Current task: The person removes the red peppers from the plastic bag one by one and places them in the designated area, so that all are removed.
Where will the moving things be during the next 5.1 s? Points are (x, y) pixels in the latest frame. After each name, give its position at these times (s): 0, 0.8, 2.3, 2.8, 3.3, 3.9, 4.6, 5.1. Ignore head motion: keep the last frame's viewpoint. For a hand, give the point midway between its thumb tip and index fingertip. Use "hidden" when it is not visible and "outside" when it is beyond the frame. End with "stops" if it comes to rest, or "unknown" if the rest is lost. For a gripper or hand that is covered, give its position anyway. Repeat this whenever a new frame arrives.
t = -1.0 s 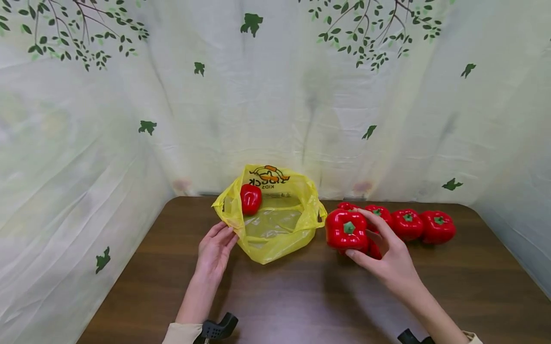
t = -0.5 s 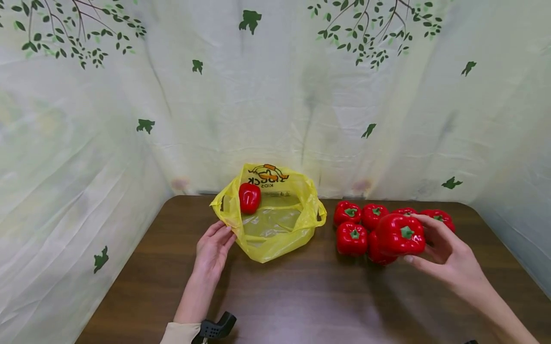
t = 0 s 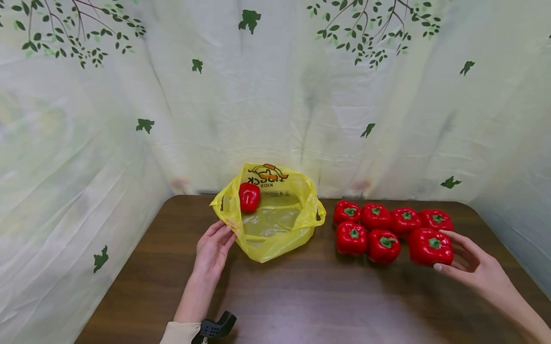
red bell pepper: (430, 247) (420, 250) stops
right hand: (429, 245) (420, 247) (426, 238) (382, 229) (318, 232) (269, 207) (246, 197) (244, 195)

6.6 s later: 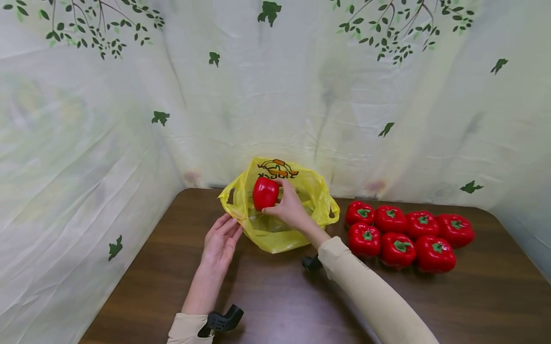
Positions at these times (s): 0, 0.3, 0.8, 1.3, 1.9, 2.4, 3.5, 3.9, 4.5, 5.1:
red bell pepper: (265, 194) (271, 194) (282, 197) (320, 200) (379, 209) (436, 223) (495, 256) (484, 263) (475, 259) (473, 259)
right hand: (260, 195) (265, 196) (277, 198) (315, 202) (375, 212) (437, 227) (486, 254) (476, 262) (468, 259) (470, 260)

